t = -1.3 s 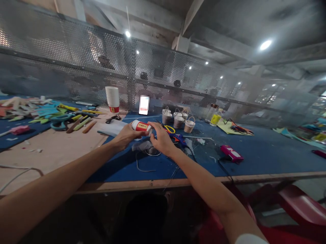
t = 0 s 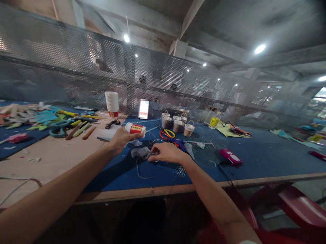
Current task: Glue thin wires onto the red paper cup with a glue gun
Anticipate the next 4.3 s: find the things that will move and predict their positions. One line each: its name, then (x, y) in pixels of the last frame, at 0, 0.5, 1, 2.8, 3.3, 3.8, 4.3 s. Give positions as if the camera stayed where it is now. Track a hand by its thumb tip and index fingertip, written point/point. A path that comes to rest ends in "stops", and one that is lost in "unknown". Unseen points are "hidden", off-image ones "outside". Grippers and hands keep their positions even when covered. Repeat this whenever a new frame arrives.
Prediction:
red and white paper cup: (135, 129) (134, 129) (135, 130) hidden (137, 131) (137, 131) (143, 134)
blue hot glue gun: (177, 144) (177, 144) (177, 144) (180, 143) (189, 135) (198, 131) (192, 126)
right hand: (148, 160)/(153, 154) (163, 140)/(161, 133) (165, 131)/(167, 126) (180, 146)/(185, 148) (193, 140)/(196, 139) (201, 139)/(204, 136) (192, 134)/(194, 133)

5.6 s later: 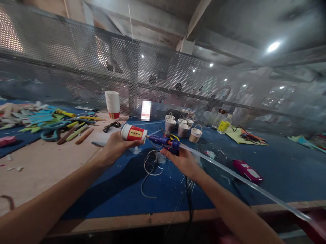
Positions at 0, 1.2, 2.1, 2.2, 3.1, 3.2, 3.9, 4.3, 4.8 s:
blue hot glue gun: (167, 143) (166, 145) (167, 143) (168, 143) (169, 141) (169, 141) (170, 140) (171, 139) (187, 132)
right hand: (162, 151)/(162, 147) (161, 152)/(163, 148) (163, 151)/(165, 148) (163, 151)/(165, 148) (164, 148)/(166, 144) (164, 148)/(166, 144) (165, 147)/(166, 141) (165, 146)/(165, 144) (181, 140)/(185, 141)

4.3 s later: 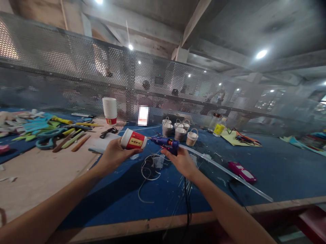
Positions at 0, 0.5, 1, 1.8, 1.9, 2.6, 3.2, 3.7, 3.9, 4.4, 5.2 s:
red and white paper cup: (134, 140) (132, 139) (132, 140) (136, 142) (135, 142) (140, 147) stops
blue hot glue gun: (167, 144) (184, 137) (195, 172) (180, 179) stops
left hand: (144, 149)/(139, 144) (142, 147)/(139, 141) (142, 147)/(138, 142) (145, 150)/(142, 147) (144, 150)/(141, 146) (148, 157)/(146, 150) (149, 159)/(146, 153) stops
right hand: (162, 150)/(162, 148) (177, 144)/(181, 145) (194, 179)/(197, 177) (160, 153)/(161, 143) (151, 155)/(152, 144) (157, 146)/(157, 147) stops

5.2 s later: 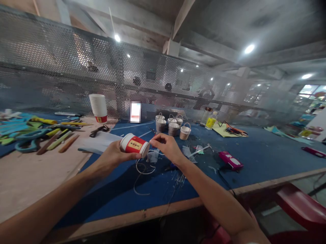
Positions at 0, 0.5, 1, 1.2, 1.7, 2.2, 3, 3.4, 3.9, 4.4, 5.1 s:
red and white paper cup: (135, 145) (135, 145) (135, 145) (136, 146) (135, 147) (134, 147) (131, 143) (129, 143) (130, 143) (130, 143) (124, 139)
long thin white wire: (146, 161) (146, 161) (146, 162) (146, 162) (146, 162) (145, 163) (147, 159) (148, 160) (149, 158) (149, 158) (147, 152)
left hand: (143, 155)/(140, 147) (139, 148)/(138, 145) (135, 143)/(137, 145) (137, 145)/(139, 144) (139, 145)/(138, 146) (138, 146)/(138, 147) (133, 141)/(132, 141) (130, 139)/(130, 141) (130, 140)/(131, 141) (129, 140)/(131, 140) (124, 135)/(126, 136)
right hand: (149, 142)/(151, 143) (150, 140)/(151, 141) (150, 140)/(152, 141) (150, 140)/(152, 140) (148, 143)/(149, 144) (148, 143)/(148, 143) (167, 131)/(164, 130) (161, 137)/(158, 133) (156, 135)/(155, 134) (157, 133)/(155, 132) (145, 115)/(142, 115)

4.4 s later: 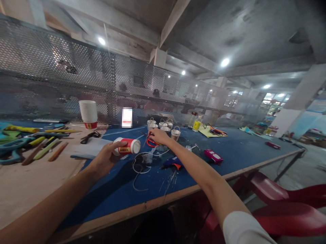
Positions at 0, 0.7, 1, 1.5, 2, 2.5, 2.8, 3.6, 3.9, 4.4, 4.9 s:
red and white paper cup: (127, 146) (122, 142) (122, 143) (122, 142) (120, 157) (120, 159) (120, 159) (121, 159) (121, 159) (121, 156) (130, 139)
long thin white wire: (143, 160) (142, 155) (142, 156) (143, 159) (143, 162) (145, 164) (145, 165) (143, 148) (143, 142) (144, 152) (144, 160)
left hand: (127, 143)/(128, 144) (122, 139)/(124, 139) (122, 138)/(123, 138) (122, 138)/(123, 137) (119, 153)/(121, 151) (121, 156)/(122, 156) (122, 156)/(123, 155) (122, 155)/(123, 155) (121, 155)/(121, 158) (120, 151)/(120, 152) (131, 136)/(132, 136)
right hand: (150, 136)/(148, 135) (139, 120)/(136, 121) (141, 116)/(138, 116) (152, 136)/(148, 138) (131, 137)/(131, 137) (120, 139)/(121, 136) (127, 140)/(125, 135) (150, 90)/(149, 89) (167, 67)/(166, 66) (149, 112)/(146, 113) (156, 130)/(152, 130)

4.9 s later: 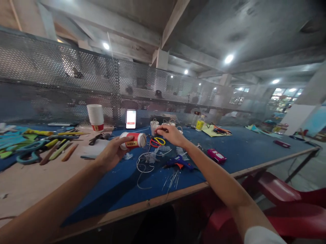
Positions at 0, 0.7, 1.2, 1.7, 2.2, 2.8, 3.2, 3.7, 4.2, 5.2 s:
blue hot glue gun: (178, 162) (177, 161) (176, 144) (163, 129) (162, 137) stops
left hand: (134, 137)/(135, 137) (138, 141)/(137, 142) (140, 142)/(138, 143) (136, 140)/(135, 140) (136, 141)/(136, 141) (136, 141)/(136, 140) (136, 142)/(136, 140) stops
right hand: (158, 131)/(154, 131) (178, 162)/(183, 162) (179, 147)/(180, 151) (162, 137)/(159, 137) (159, 146)/(160, 147) stops

